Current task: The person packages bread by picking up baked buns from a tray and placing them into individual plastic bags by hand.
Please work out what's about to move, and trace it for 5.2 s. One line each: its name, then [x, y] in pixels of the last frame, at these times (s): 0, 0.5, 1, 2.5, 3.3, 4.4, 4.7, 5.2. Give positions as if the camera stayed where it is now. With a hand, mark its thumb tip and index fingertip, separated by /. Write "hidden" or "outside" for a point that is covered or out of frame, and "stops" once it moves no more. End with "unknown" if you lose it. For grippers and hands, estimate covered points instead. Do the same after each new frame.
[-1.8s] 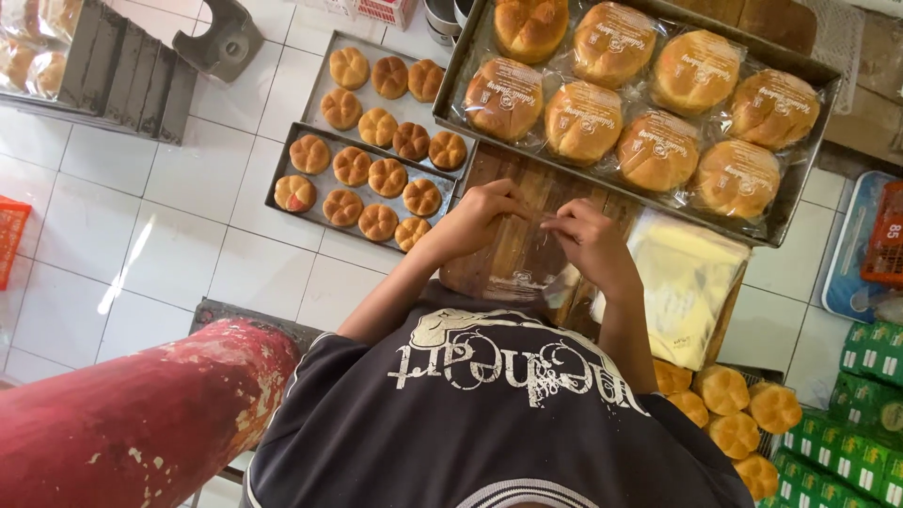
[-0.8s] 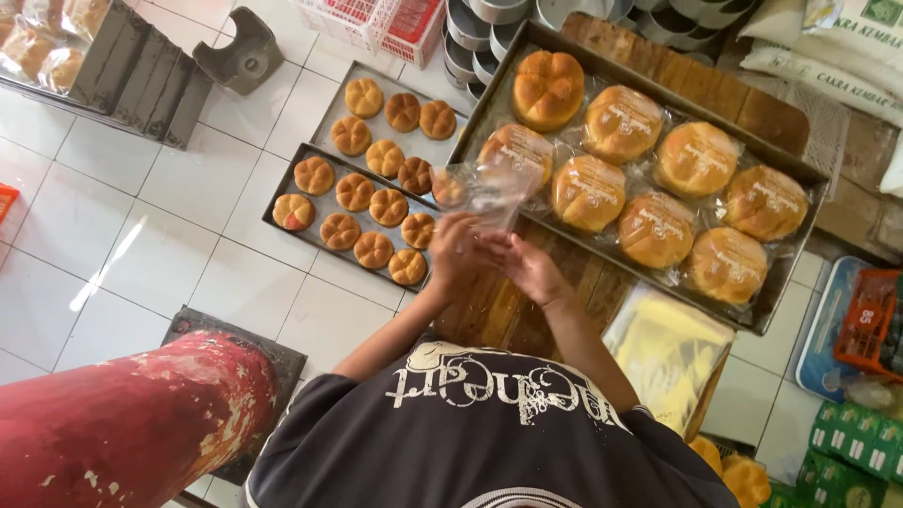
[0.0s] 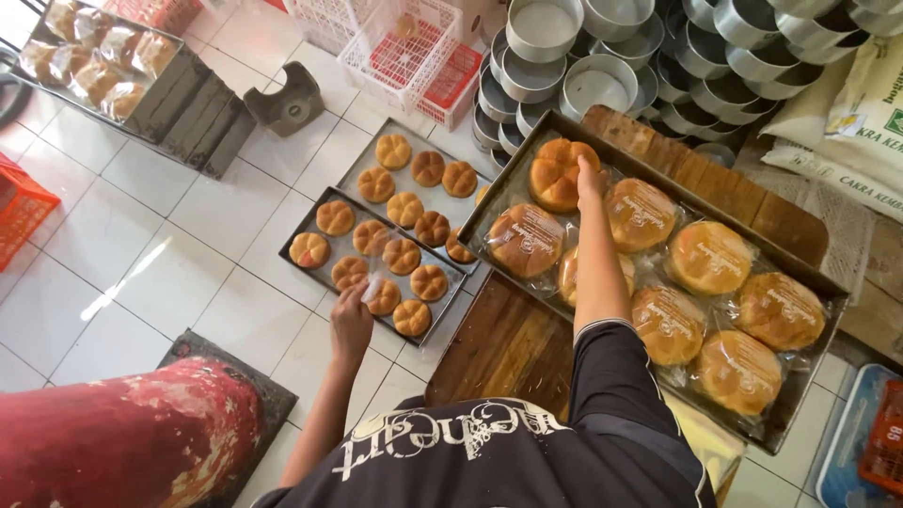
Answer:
clear plastic bread bag: [374, 282] [353, 274] [432, 257] [557, 314] [552, 350] [602, 426] [598, 419] [606, 458]
large round golden bun: [563, 174] [551, 173] [499, 334] [587, 362] [571, 395] outside [607, 497] outside
left hand: [360, 299]/[367, 282] [360, 309]/[358, 277] [415, 287]/[425, 255] [575, 403]/[625, 395] [555, 354]/[589, 316] [587, 417]/[588, 363] [569, 372]/[566, 370] [602, 411]/[632, 386]
right hand: [583, 154]/[597, 164] [576, 164]/[558, 159] [580, 273]/[555, 249] [642, 363]/[619, 346] [559, 383]/[625, 342] [640, 429]/[645, 382] [674, 426]/[646, 378] [635, 408]/[654, 399]

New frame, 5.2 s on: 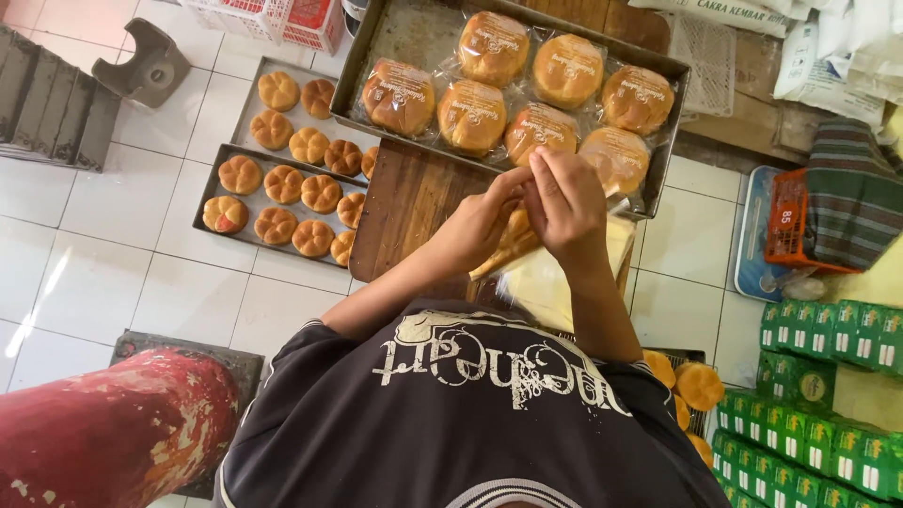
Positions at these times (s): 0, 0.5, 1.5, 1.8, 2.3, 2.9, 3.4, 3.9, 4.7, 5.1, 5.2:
clear plastic bread bag: [519, 233] [545, 230] [520, 233] [524, 230] [521, 257] [552, 238] [490, 220] [423, 40] [404, 20] stops
large round golden bun: [515, 237] [535, 238] [519, 243] [514, 239] [519, 257] [545, 235] [488, 223] [426, 44] [405, 23] stops
left hand: [511, 203]/[527, 164] [530, 224]/[543, 184] [473, 194]/[488, 168] [457, 184]/[476, 165] [404, 229]/[420, 238] [442, 220]/[458, 205] [441, 170]/[456, 148] outside [392, 67]/[376, 49] [367, 157]/[358, 141] [377, 185]/[371, 174]
right hand: [529, 176]/[537, 152] [696, 166]/[664, 163] [576, 238]/[600, 218] [604, 238]/[610, 215] [652, 283]/[627, 287] [622, 315]/[645, 282] [582, 234]/[589, 232] [546, 203]/[539, 187] [589, 262]/[591, 251] [604, 294]/[619, 293] [597, 300]/[612, 300]

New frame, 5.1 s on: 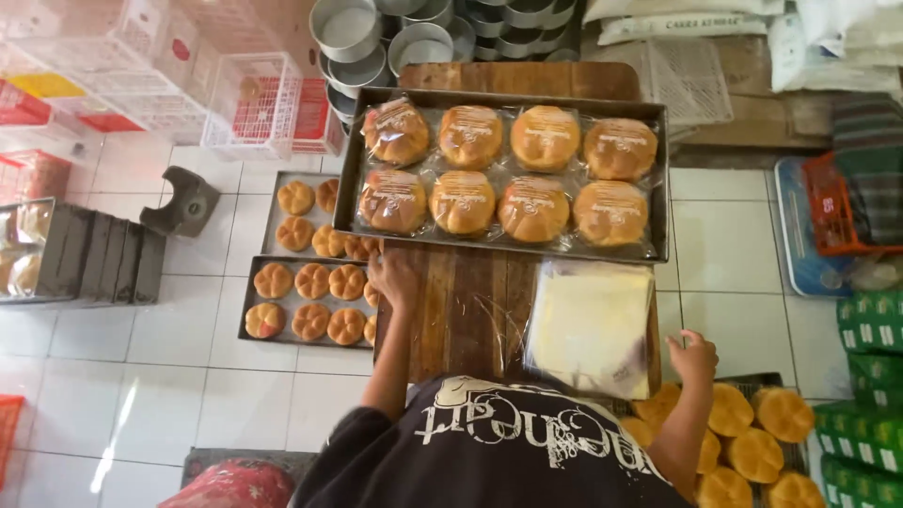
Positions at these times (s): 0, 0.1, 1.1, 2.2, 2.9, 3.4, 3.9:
clear plastic bread bag: [395, 133] [395, 133] [395, 133] [395, 133] [395, 133] [377, 190] [314, 302]
large round golden bun: [397, 135] [397, 135] [397, 135] [397, 135] [397, 135] [378, 191] [315, 303]
metal tray of large bagged buns: [504, 174] [504, 174] [504, 174] [529, 199] [547, 203] [494, 186] [417, 263]
left hand: [401, 259]/[390, 246] [416, 281]/[408, 273] [427, 310]/[418, 297] [414, 337]/[397, 336] [480, 257]/[471, 239] [470, 274]/[458, 262] [451, 271]/[438, 261]
right hand: [670, 335]/[685, 329] [664, 342]/[680, 338] [666, 340]/[657, 343] [675, 258]/[668, 256] [698, 257]/[699, 262] [666, 189]/[662, 189] [633, 211]/[632, 205]

